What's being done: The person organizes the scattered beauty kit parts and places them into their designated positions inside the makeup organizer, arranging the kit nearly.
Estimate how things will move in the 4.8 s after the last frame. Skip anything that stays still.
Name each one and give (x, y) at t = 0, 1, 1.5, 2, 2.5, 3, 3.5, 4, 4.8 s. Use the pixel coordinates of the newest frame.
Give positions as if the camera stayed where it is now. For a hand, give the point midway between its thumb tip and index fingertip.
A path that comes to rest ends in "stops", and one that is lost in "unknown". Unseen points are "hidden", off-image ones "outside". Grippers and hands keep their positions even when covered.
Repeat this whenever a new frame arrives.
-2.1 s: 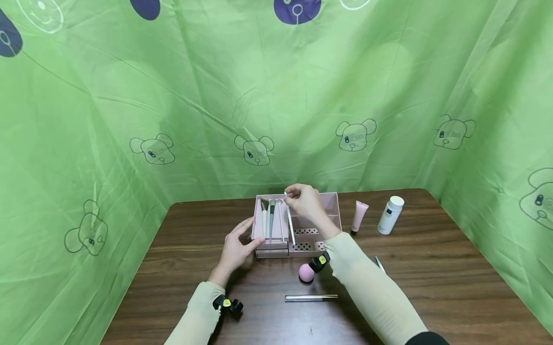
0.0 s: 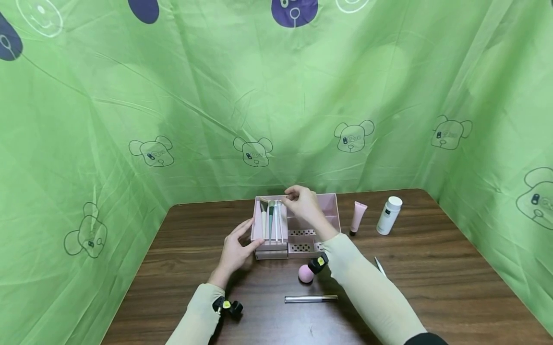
pale mint makeup brush: (383, 270) (383, 270) (383, 270) (383, 270) (383, 270) (383, 270) (383, 270) (383, 270) (395, 292)
right hand: (282, 197) (311, 211) (327, 217) (342, 224) (352, 229) (363, 237) (371, 243) (375, 251) (376, 265)

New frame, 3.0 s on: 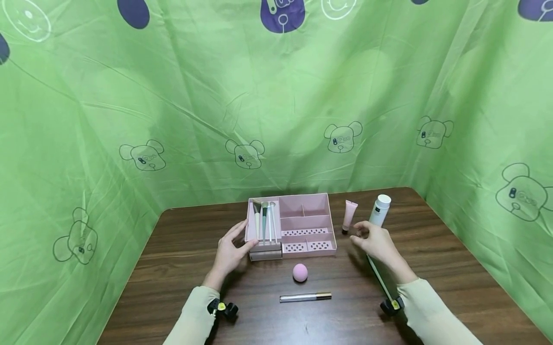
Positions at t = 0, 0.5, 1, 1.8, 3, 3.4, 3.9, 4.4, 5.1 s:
pale mint makeup brush: (381, 280) (381, 280) (381, 280) (382, 281) (367, 270) (357, 262) (342, 250) (328, 241) (314, 234)
right hand: (354, 234) (362, 240) (366, 248) (368, 261) (356, 248) (346, 241) (331, 228) (319, 221) (304, 213)

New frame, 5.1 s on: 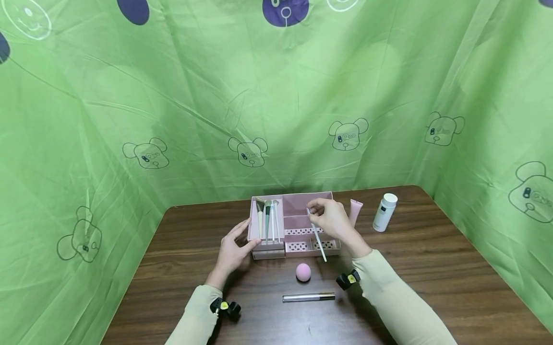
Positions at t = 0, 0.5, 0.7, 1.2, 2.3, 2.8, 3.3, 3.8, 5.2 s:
pale mint makeup brush: (317, 236) (305, 228) (302, 226) (291, 222) (274, 219) (275, 218) (271, 222) stops
right hand: (307, 213) (296, 205) (293, 203) (283, 199) (269, 197) (272, 197) (272, 196) (275, 196) (296, 220)

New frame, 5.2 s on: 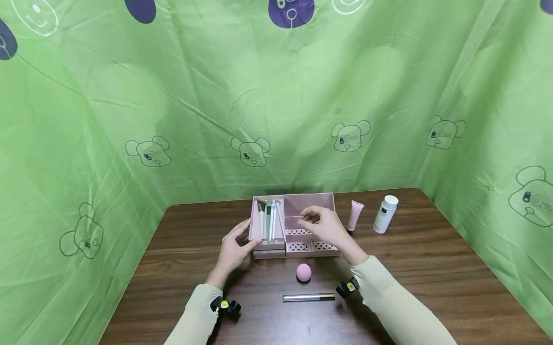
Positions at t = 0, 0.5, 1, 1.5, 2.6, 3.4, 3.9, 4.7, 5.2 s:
silver and gold makeup pen: (308, 298) (308, 298) (308, 298) (308, 298) (310, 297) (313, 294) (317, 275) (320, 243) (317, 233)
right hand: (298, 220) (310, 247) (314, 267) (312, 285) (313, 302) (316, 298) (319, 280) (322, 247) (321, 236)

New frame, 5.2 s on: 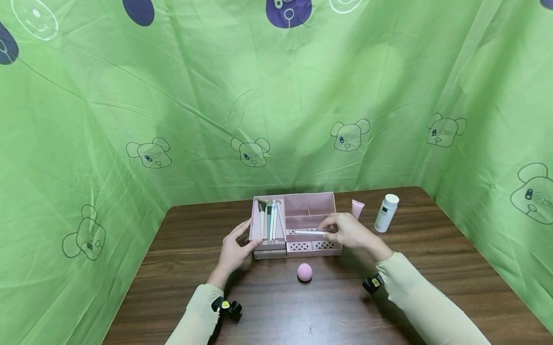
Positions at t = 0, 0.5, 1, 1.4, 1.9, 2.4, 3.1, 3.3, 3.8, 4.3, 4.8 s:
silver and gold makeup pen: (317, 233) (315, 226) (314, 224) (311, 222) (306, 228) stops
right hand: (322, 236) (318, 229) (315, 226) (314, 225) (314, 223) (314, 224) (312, 230) (311, 233) (307, 245) (304, 255) (302, 263)

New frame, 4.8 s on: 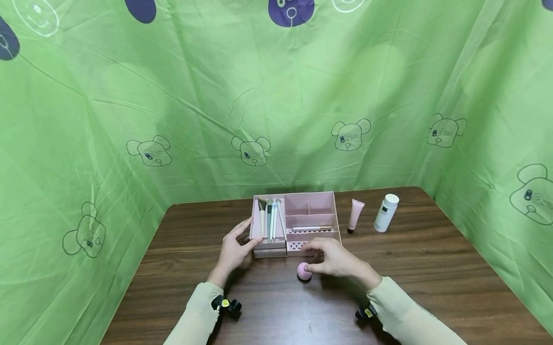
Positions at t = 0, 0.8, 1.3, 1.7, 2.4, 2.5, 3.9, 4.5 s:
pink makeup sponge: (304, 270) (304, 271) (304, 270) (304, 269) (305, 258) (304, 257) (302, 236) (303, 240)
right hand: (303, 262) (302, 273) (300, 272) (300, 271) (301, 259) (301, 257) (299, 236) (300, 240)

